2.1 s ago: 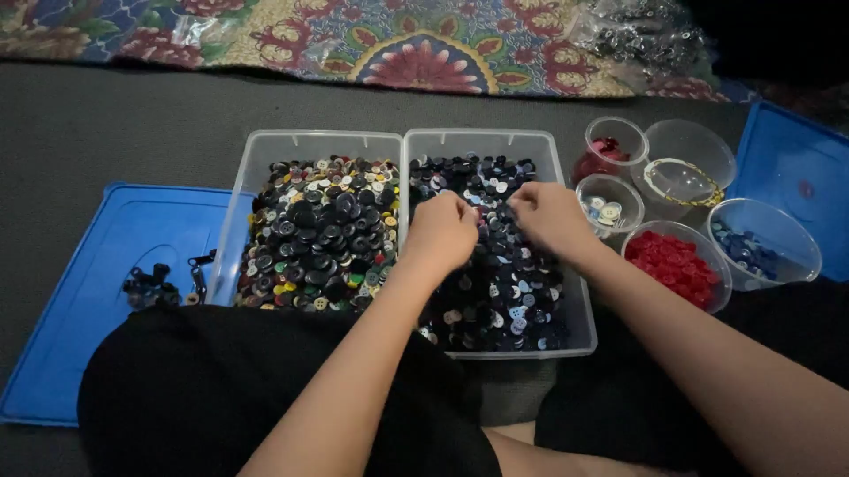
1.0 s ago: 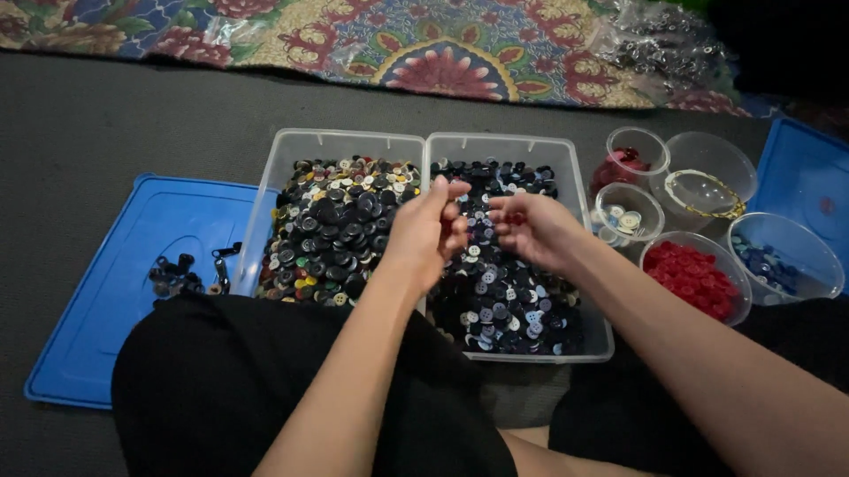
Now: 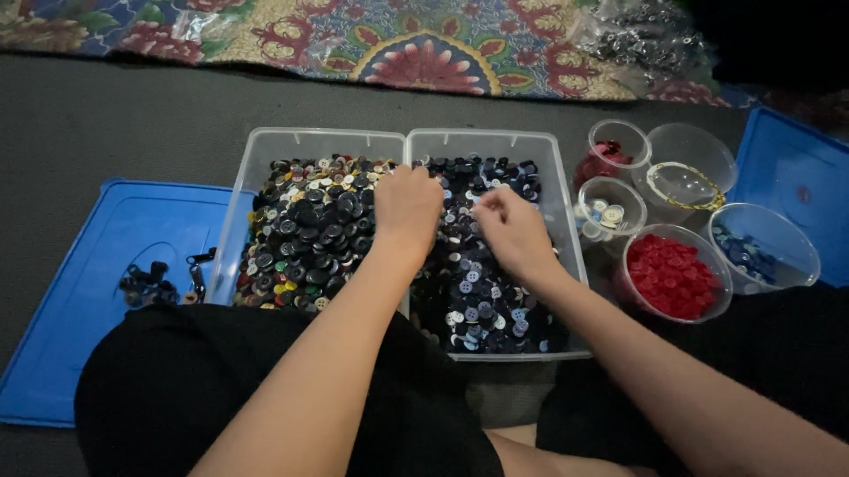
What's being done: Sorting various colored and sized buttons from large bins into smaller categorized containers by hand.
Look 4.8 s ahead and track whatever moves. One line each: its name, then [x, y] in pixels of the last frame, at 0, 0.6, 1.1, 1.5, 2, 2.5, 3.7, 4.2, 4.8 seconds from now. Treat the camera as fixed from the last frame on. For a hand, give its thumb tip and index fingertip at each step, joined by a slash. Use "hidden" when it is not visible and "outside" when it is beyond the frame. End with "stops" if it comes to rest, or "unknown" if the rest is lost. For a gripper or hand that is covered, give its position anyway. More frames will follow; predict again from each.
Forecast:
small bunch of red buttons: hidden hidden hidden [512, 184] [521, 171] hidden [533, 203] hidden hidden
left hand: [435, 203]/[425, 196] [435, 201]/[449, 203] [469, 202]/[470, 206] [438, 160]/[438, 171] [431, 165]/[439, 170] [455, 152]/[444, 163] [486, 145]/[472, 164] [470, 206]/[463, 204] [445, 144]/[439, 158]
right hand: [477, 213]/[477, 210] [536, 219]/[540, 228] [537, 226]/[543, 225] [517, 174]/[509, 191] [513, 139]/[511, 155] [487, 193]/[481, 185] [527, 178]/[537, 195] [529, 173]/[512, 180] [517, 159]/[524, 163]

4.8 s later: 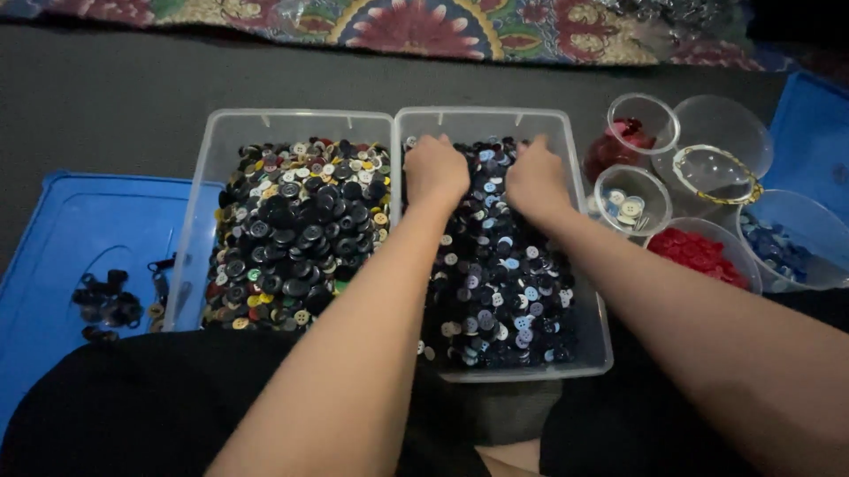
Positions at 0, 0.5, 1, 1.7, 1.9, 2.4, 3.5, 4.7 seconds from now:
left hand: [440, 138]/[433, 152] [488, 221]/[474, 241] [470, 263]/[471, 261] [435, 209]/[435, 224] [405, 179]/[426, 193] [446, 284]/[447, 269] [447, 274]/[445, 277] [435, 203]/[446, 223]
right hand: [519, 152]/[527, 156] [524, 240]/[522, 267] [550, 246]/[550, 270] [504, 263]/[503, 249] [514, 245]/[516, 248] [503, 261]/[493, 252] [506, 260]/[500, 254] [583, 222]/[587, 242]

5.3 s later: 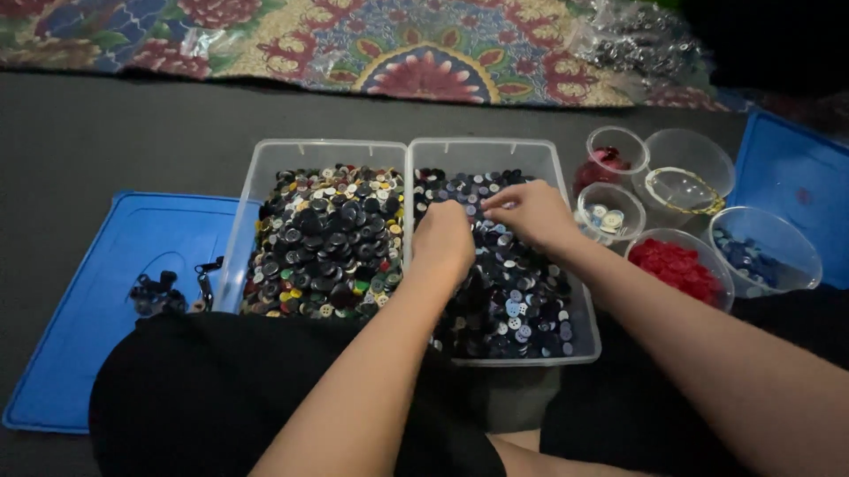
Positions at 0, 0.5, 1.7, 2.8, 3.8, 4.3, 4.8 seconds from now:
left hand: [456, 235]/[457, 235] [462, 227]/[461, 235] [460, 226]/[463, 228] [291, 176]/[317, 189] [429, 165]/[425, 181] [442, 166]/[449, 176] [442, 174]/[450, 202]
right hand: [488, 215]/[485, 209] [481, 220]/[476, 216] [494, 228]/[489, 222] [494, 237]/[486, 233] [508, 189]/[504, 191] [522, 178]/[518, 181] [518, 181]/[524, 191]

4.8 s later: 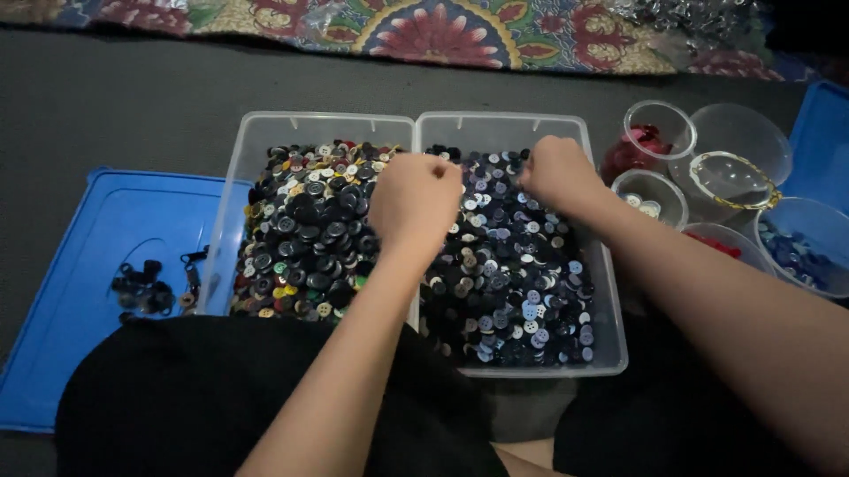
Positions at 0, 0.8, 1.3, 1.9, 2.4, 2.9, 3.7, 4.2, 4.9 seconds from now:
left hand: [443, 170]/[452, 203] [427, 202]/[433, 242] [479, 256]/[472, 262] [479, 258]/[480, 258] [477, 264]/[486, 271] [479, 240]/[486, 246] [477, 231]/[483, 241] [471, 238]/[478, 242] [477, 237]/[479, 239]
right hand: [529, 172]/[535, 183] [567, 178]/[562, 204] [555, 286]/[552, 278] [513, 256]/[501, 248] [516, 252]/[506, 246] [524, 249]/[514, 237] [546, 212]/[549, 226] [565, 200]/[560, 209] [532, 233]/[530, 231]

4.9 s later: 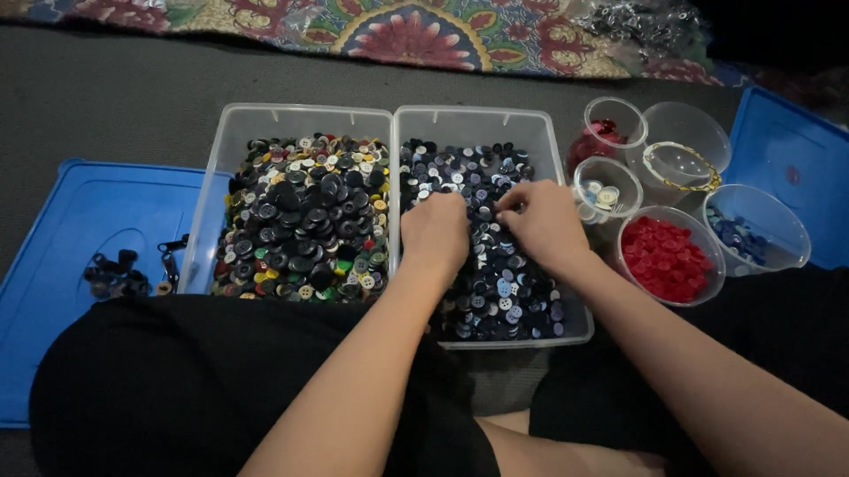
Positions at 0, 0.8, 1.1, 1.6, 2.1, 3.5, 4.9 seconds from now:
small bunch of red buttons: hidden hidden hidden hidden [437, 257] hidden [455, 255]
left hand: [451, 219]/[452, 222] [463, 217]/[465, 238] [458, 218]/[464, 251] [444, 222]/[439, 240] [419, 205]/[427, 239] [439, 267]/[427, 259] [456, 233]/[454, 258]
right hand: [502, 214]/[499, 213] [496, 215]/[500, 214] [508, 216]/[508, 230] [515, 242]/[520, 259] [589, 241]/[592, 259] [520, 249]/[521, 241] [513, 248]/[522, 246]

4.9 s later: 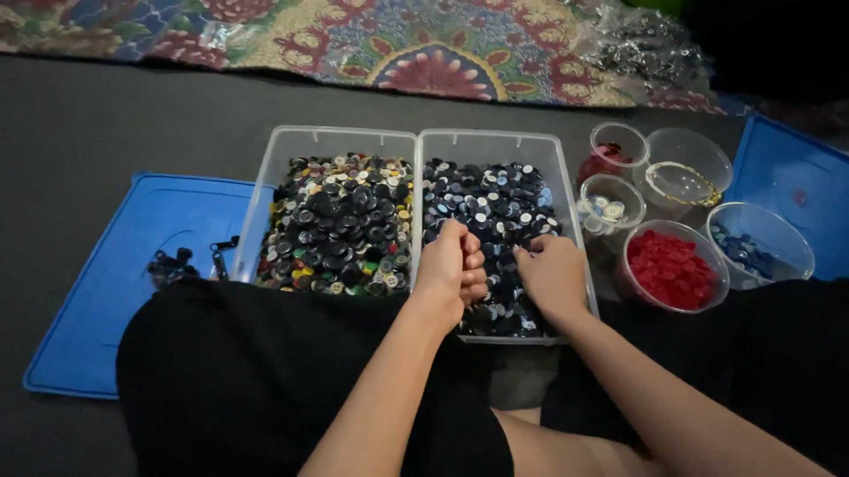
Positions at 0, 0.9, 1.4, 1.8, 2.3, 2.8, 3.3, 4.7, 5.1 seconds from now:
left hand: [466, 228]/[463, 249] [467, 230]/[488, 240] [456, 278]/[449, 284] [469, 288]/[457, 292] [474, 202]/[492, 211] [499, 268]/[502, 283] [491, 260]/[518, 266] [472, 238]/[494, 255] [484, 245]/[499, 260]
right hand: [521, 248]/[530, 247] [515, 260]/[517, 261] [554, 224]/[571, 253] [538, 317]/[545, 326] [559, 189]/[557, 216] [516, 232]/[490, 231] [529, 218]/[502, 216] [523, 298]/[520, 278] [529, 296]/[528, 275]

